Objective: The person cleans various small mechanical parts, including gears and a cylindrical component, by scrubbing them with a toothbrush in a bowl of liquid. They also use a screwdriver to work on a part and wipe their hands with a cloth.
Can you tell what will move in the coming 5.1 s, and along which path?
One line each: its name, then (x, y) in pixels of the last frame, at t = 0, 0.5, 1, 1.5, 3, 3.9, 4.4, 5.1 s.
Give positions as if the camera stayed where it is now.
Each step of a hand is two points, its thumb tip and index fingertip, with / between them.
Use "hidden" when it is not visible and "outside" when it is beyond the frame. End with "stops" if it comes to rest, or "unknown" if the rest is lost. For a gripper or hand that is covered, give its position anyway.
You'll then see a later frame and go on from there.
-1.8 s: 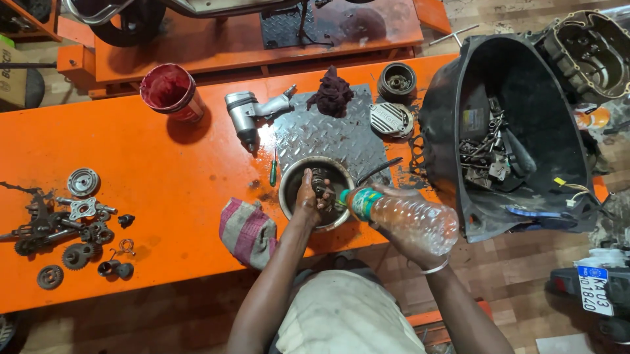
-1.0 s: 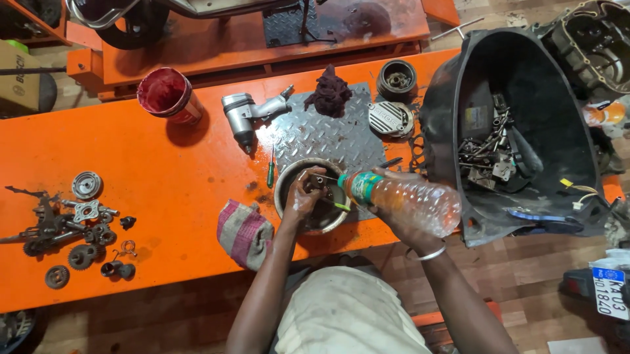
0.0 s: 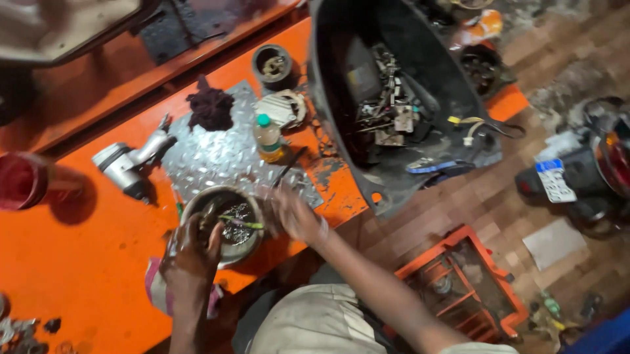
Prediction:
short metal camshaft: (205, 224) (209, 225) (171, 285) outside outside outside outside outside
blue air blow gun with yellow hose: (438, 169) (438, 169) (444, 157) outside outside outside outside outside
left hand: (221, 226)/(202, 215) (212, 227)/(194, 213) (211, 241)/(201, 219) outside/(148, 342) outside/(180, 335) (159, 349)/(183, 329) (164, 347)/(185, 335) (171, 336)/(180, 325)
right hand: (300, 178)/(272, 179) (450, 187)/(465, 177) (448, 157)/(459, 144) (267, 307)/(237, 311) (228, 333)/(218, 315) (217, 339)/(214, 320) (212, 337)/(210, 320) (224, 336)/(216, 320)

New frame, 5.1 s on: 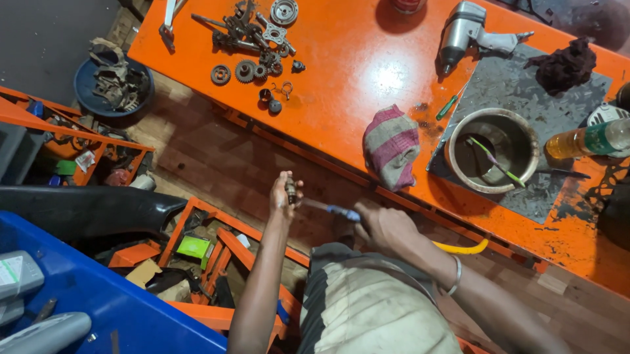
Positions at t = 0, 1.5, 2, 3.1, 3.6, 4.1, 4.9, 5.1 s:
short metal camshaft: (290, 191) (317, 90) (414, 105) stops
blue air blow gun with yellow hose: (344, 212) outside outside outside outside outside stops
pink and grey striped cloth: (392, 148) (392, 148) (404, 162) (421, 162) stops
left hand: (283, 173)/(291, 174) (318, 105)/(303, 81) (389, 147)/(383, 137) outside (601, 325)/outside (570, 318)/(609, 327) (441, 191)/(441, 189) (431, 188)/(430, 186)
right hand: (358, 227)/(361, 211) outside outside (562, 345)/(579, 350) (574, 312)/(586, 314) outside (602, 251)/(598, 246) outside

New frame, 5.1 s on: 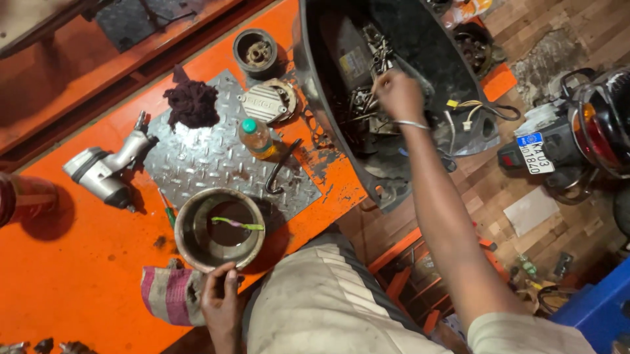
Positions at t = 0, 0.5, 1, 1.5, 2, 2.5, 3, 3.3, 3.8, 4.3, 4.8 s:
thin dipstick with black cap: (375, 90) (330, 106) (275, 125) (207, 148) stops
long thin metal rod: hidden hidden hidden hidden (383, 102) (367, 152) (281, 180) (285, 204) (251, 179) stops
bunch of long steel bolts: hidden hidden hidden hidden hidden (331, 214) (289, 228) (285, 232) (280, 237) (273, 218) (280, 222)
left hand: (232, 270)/(233, 263) (263, 215)/(265, 203) (190, 168)/(166, 159) (216, 184)/(203, 172) (293, 206)/(299, 199) (330, 201)/(339, 197) (296, 223)/(299, 219) (297, 238)/(289, 228) (262, 215)/(284, 215) (242, 209)/(278, 197) (269, 207)/(292, 202)
right hand: (379, 94)/(378, 93) (348, 122)/(345, 110) (346, 119)/(347, 122) (355, 124)/(358, 125) (391, 84)/(389, 90) (380, 119)/(371, 123) (284, 159)/(278, 163) (268, 180)/(273, 185) (313, 162)/(311, 155) (379, 70)/(398, 64) (352, 160)/(352, 153)

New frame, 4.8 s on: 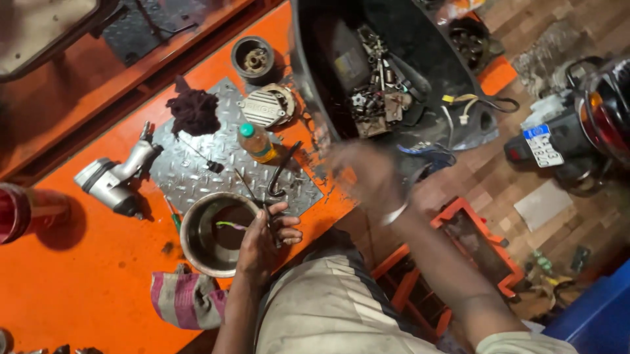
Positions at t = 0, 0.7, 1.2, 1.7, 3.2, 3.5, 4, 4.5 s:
long thin metal rod: hidden hidden hidden (368, 53) (251, 177) (249, 183) stops
bunch of long steel bolts: (272, 226) (252, 244) (254, 240) (263, 230) (250, 242) (259, 261) (254, 261) (250, 266)
left hand: (260, 211)/(283, 206) (256, 239)/(260, 230) (254, 235)/(259, 228) (263, 223)/(268, 215) (242, 231)/(250, 230) (256, 251)/(255, 234) (259, 260)/(263, 252) (240, 256)/(255, 253)
right hand: (337, 162)/(336, 154) (366, 77)/(380, 70) (363, 76)/(372, 78) (368, 76)/(360, 83) (262, 210)/(259, 183) (269, 289)/(236, 240) (274, 296)/(243, 232) (329, 135)/(329, 131)

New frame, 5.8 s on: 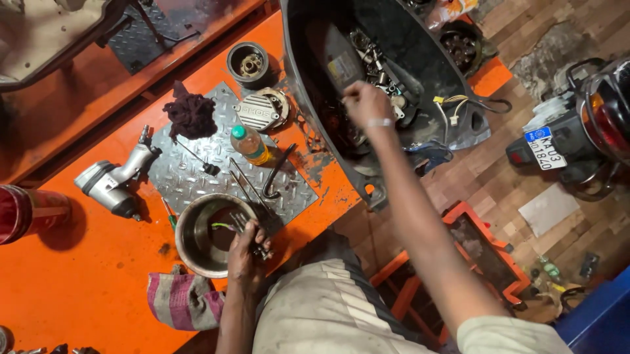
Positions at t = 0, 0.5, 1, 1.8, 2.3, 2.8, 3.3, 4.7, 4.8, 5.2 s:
bunch of long steel bolts: (251, 237) (244, 251) (240, 239) (214, 275) (220, 268) (223, 266) (225, 266) (224, 259) stops
grey metal baffle plate: (386, 110) (386, 110) (386, 110) (386, 110) (373, 112) (358, 108) (344, 104) (274, 218) (283, 207) (271, 179)
left hand: (250, 223)/(258, 223) (234, 233)/(245, 242) (235, 227)/(247, 221) (210, 268)/(218, 260) (211, 259)/(219, 253) (216, 257)/(223, 253) (220, 256)/(226, 252) (223, 252)/(226, 249) (223, 253)/(225, 250) (227, 250)/(232, 247)
right hand: (343, 106)/(343, 98) (372, 91)/(375, 90) (295, 208)/(293, 195) (366, 84)/(373, 71) (375, 108)/(387, 102) (361, 127)/(352, 109) (348, 104)/(357, 106) (298, 215)/(288, 197) (297, 213)/(292, 201) (303, 189)/(300, 174)

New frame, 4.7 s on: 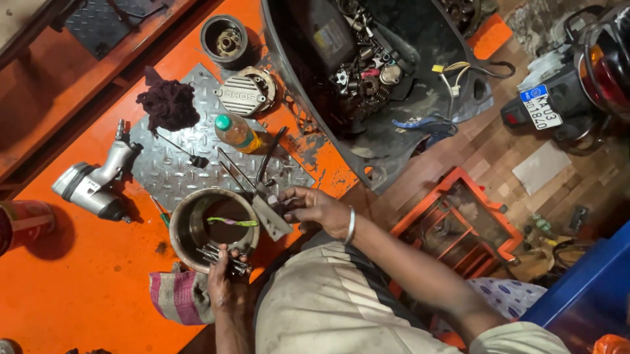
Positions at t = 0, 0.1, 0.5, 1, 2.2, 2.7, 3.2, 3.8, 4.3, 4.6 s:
blue air blow gun with yellow hose: (427, 126) (427, 126) (427, 126) (427, 126) (427, 126) (427, 126) (427, 126) (438, 113) (447, 110) (447, 110)
grey metal baffle plate: (272, 216) (280, 201) (263, 173) stops
dark metal timing chain: hidden hidden hidden hidden hidden (377, 85) (300, 181) stops
left hand: (221, 252)/(224, 248) (221, 253)/(223, 249) (225, 250)/(230, 246) (217, 254)/(221, 248) (217, 260)/(221, 256) (218, 254)/(224, 250) (219, 253)/(224, 249) (216, 254)/(221, 250) (224, 251)/(230, 242) (221, 267)/(225, 246)
right hand: (297, 209)/(285, 191) (295, 205)/(289, 192) (301, 183)/(297, 167) (378, 85)/(380, 87) (361, 111)/(374, 96) (383, 94)/(417, 114) (399, 122)/(406, 117) (426, 142)/(433, 126) (373, 113)/(376, 106) (357, 68)/(363, 59)

